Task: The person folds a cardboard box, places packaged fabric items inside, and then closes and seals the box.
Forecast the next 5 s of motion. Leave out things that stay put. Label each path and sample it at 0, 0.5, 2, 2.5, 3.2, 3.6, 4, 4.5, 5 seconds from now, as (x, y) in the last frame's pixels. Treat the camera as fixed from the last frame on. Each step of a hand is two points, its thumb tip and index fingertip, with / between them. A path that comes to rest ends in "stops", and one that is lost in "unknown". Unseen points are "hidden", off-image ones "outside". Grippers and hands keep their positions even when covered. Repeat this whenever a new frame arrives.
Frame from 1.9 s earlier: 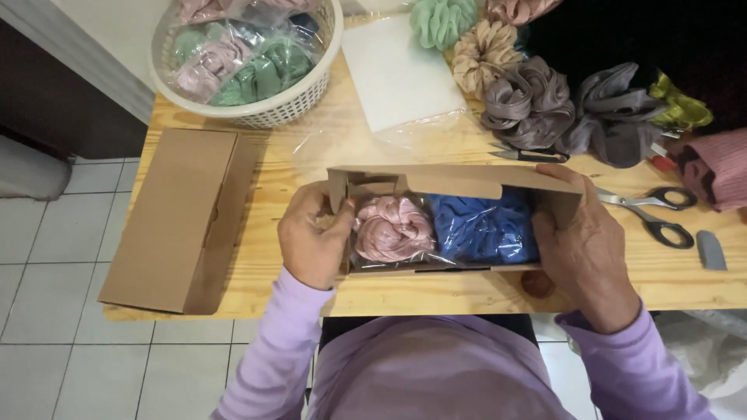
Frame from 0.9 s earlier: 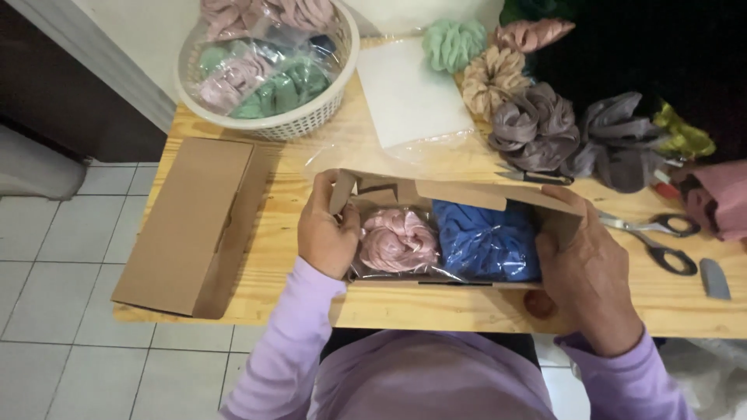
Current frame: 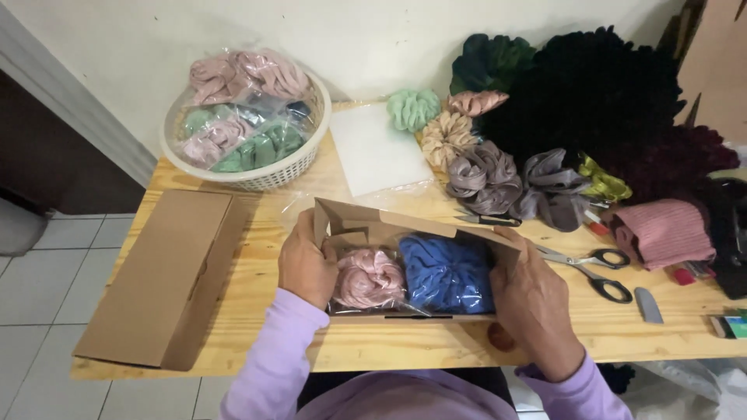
brown cardboard box with scrunchies: (414, 264) (413, 259) (404, 248) (409, 251) (404, 258) (404, 259) (405, 259) (409, 259) (423, 256)
left hand: (318, 250)/(317, 217) (319, 239)/(316, 220) (316, 224)/(309, 220) (335, 216)/(320, 205) (335, 221)/(323, 210) (338, 224)/(326, 216) (335, 224)/(323, 218) (336, 238)/(332, 216) (348, 231)/(344, 213)
right hand: (502, 271)/(498, 229) (500, 271)/(499, 227) (492, 257)/(492, 220) (486, 291)/(488, 214) (318, 224)/(310, 212) (333, 218)/(330, 203) (330, 210)/(331, 205) (338, 226)/(334, 201) (352, 216)/(346, 216)

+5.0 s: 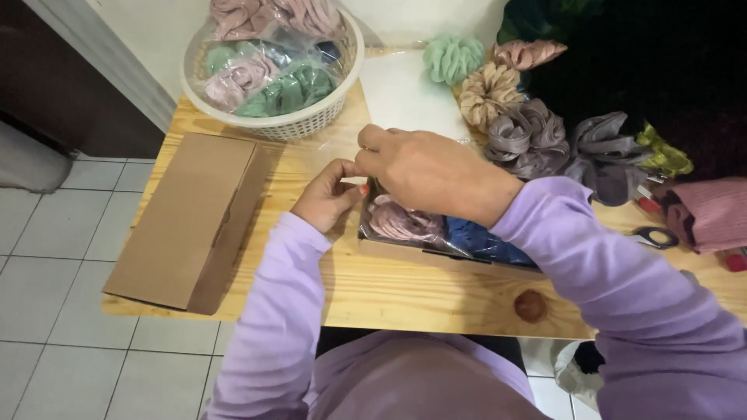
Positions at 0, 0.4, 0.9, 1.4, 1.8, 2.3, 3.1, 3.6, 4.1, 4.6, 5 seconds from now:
brown cardboard box with scrunchies: (449, 222) (467, 217) (481, 214) (478, 212) (474, 213) (478, 217) stops
left hand: (371, 190)/(367, 170) (380, 205)/(375, 168) (366, 224)/(369, 211) (397, 214)/(361, 160) (398, 228)/(384, 169) (390, 249)/(389, 183) (369, 248)/(385, 185) (399, 252)/(391, 186) (414, 270)/(388, 192) (410, 267)/(389, 195) (406, 267)/(392, 199)
right hand: (380, 174)/(373, 173) (375, 197)/(369, 183) (403, 198)/(383, 141) (416, 221)/(384, 184) (583, 219)/(587, 188) (492, 295)/(488, 259) (402, 289)/(395, 245) (399, 288)/(409, 248) (481, 293)/(497, 243) (574, 253)/(585, 216) (548, 271)/(568, 226)

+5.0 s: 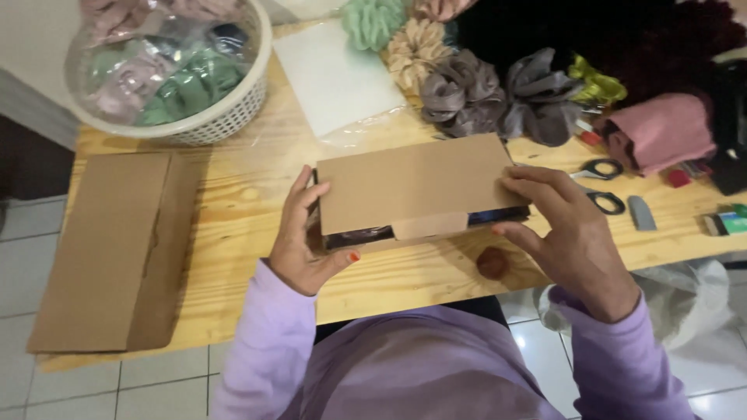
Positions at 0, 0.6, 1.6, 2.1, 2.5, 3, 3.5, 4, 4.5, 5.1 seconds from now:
left hand: (354, 254)/(326, 186) (343, 234)/(327, 185) (358, 239)/(329, 182) (352, 229)/(326, 175) (365, 234)/(339, 224) (353, 228)/(360, 223) stops
right hand: (496, 228)/(508, 178) (482, 211)/(494, 174) (450, 227)/(435, 184) (462, 221)/(436, 192) (490, 239)/(441, 188) (461, 220)/(436, 194) (427, 221)/(440, 202) (427, 213)/(439, 204) (413, 219)/(424, 213) (407, 216)/(420, 222)

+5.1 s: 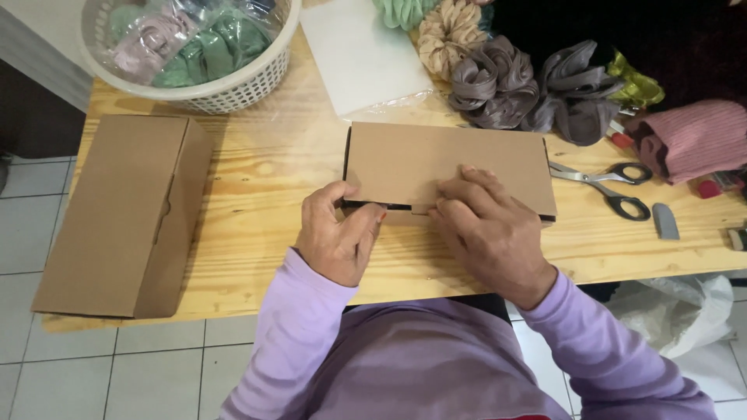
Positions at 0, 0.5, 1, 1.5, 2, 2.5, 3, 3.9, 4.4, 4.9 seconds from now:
brown cardboard box with scrunchies: (449, 174) (448, 173) (448, 172) (449, 174) (449, 174) (452, 118) outside (400, 36) (381, 36) (382, 46)
left hand: (373, 213)/(380, 208) (375, 211)/(384, 188) (374, 210)/(380, 195) (376, 213)/(372, 183) (336, 197)/(310, 155) (330, 144)/(320, 104) (314, 71)/(264, 28) (362, 123)/(344, 92) (331, 108)/(355, 76) (359, 123)/(335, 84)
right hand: (435, 207)/(448, 214) (440, 208)/(430, 192) (463, 226)/(460, 180) (476, 232)/(482, 175) (503, 208)/(541, 136) (535, 140)/(587, 63) outside outside (457, 34)/outside outside

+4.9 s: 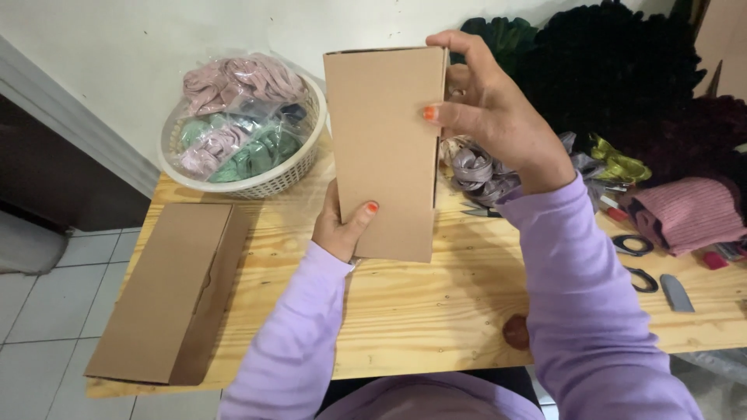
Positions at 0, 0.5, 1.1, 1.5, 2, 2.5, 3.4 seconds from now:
brown cardboard box with scrunchies: (388, 152) (395, 139) (121, 298) (137, 295) (150, 279) (144, 283) (119, 288)
clear plastic bag: (327, 222) (327, 222) (327, 222) (327, 222) (327, 222) (327, 222) (311, 231)
left hand: (372, 206)/(353, 175) (363, 203)/(341, 162) (48, 333)/(93, 316) (72, 305)/(91, 317) (74, 296)/(101, 313) (78, 316)/(118, 322) (6, 362)/(87, 299)
right hand: (427, 110)/(428, 44) (449, 92)/(455, 15) (496, 112)/(474, 51) (479, 117)/(453, 63) (386, 197)/(364, 176) (224, 348)/(235, 301) (307, 259)/(291, 229)

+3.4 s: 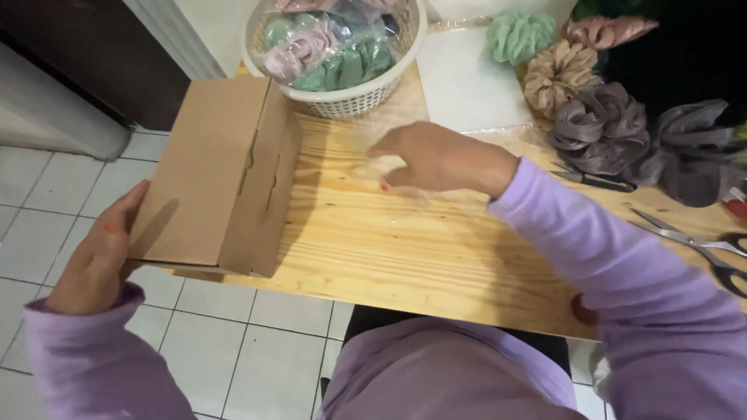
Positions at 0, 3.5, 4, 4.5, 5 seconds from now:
brown cardboard box with scrunchies: (210, 175) hidden hidden hidden (240, 176)
clear plastic bag: (394, 157) (410, 117) (410, 117) (410, 117) hidden
right hand: (381, 187)/(366, 153) outside outside unknown

